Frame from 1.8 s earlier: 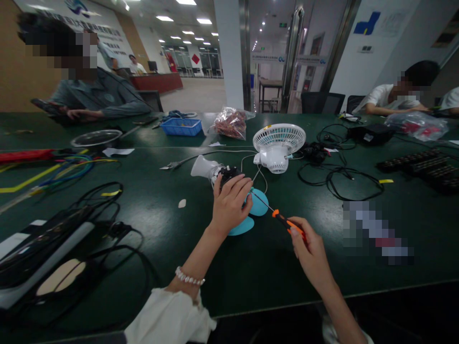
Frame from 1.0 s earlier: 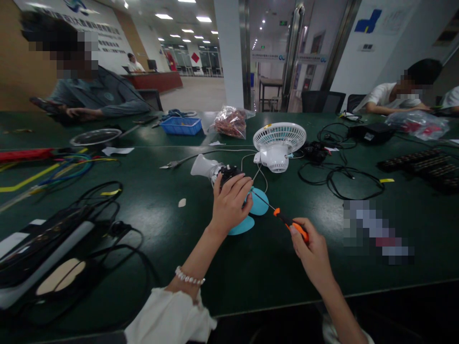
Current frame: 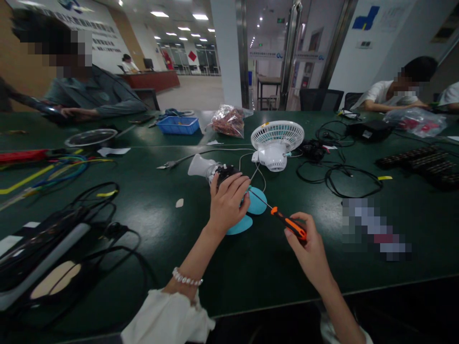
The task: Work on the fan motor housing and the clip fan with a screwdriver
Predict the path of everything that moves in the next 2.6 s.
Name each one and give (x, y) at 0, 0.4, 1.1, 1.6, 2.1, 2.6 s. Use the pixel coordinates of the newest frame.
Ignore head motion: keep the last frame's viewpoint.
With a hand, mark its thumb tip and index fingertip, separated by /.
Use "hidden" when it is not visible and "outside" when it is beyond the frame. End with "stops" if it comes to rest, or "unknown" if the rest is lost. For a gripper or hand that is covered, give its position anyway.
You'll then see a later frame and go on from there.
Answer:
orange and black screwdriver: (280, 216) (279, 218) (282, 218) (276, 223) (273, 224) (271, 225)
left hand: (246, 194)/(253, 182) (246, 194)/(253, 183) (247, 195)/(253, 182) (246, 195)/(253, 181) (237, 196)/(240, 177) (239, 238)/(238, 245)
right hand: (286, 231)/(290, 221) (291, 225)/(284, 226) (288, 229)/(288, 226) (283, 231)/(282, 228) (280, 233)/(278, 229) (280, 235)/(278, 226)

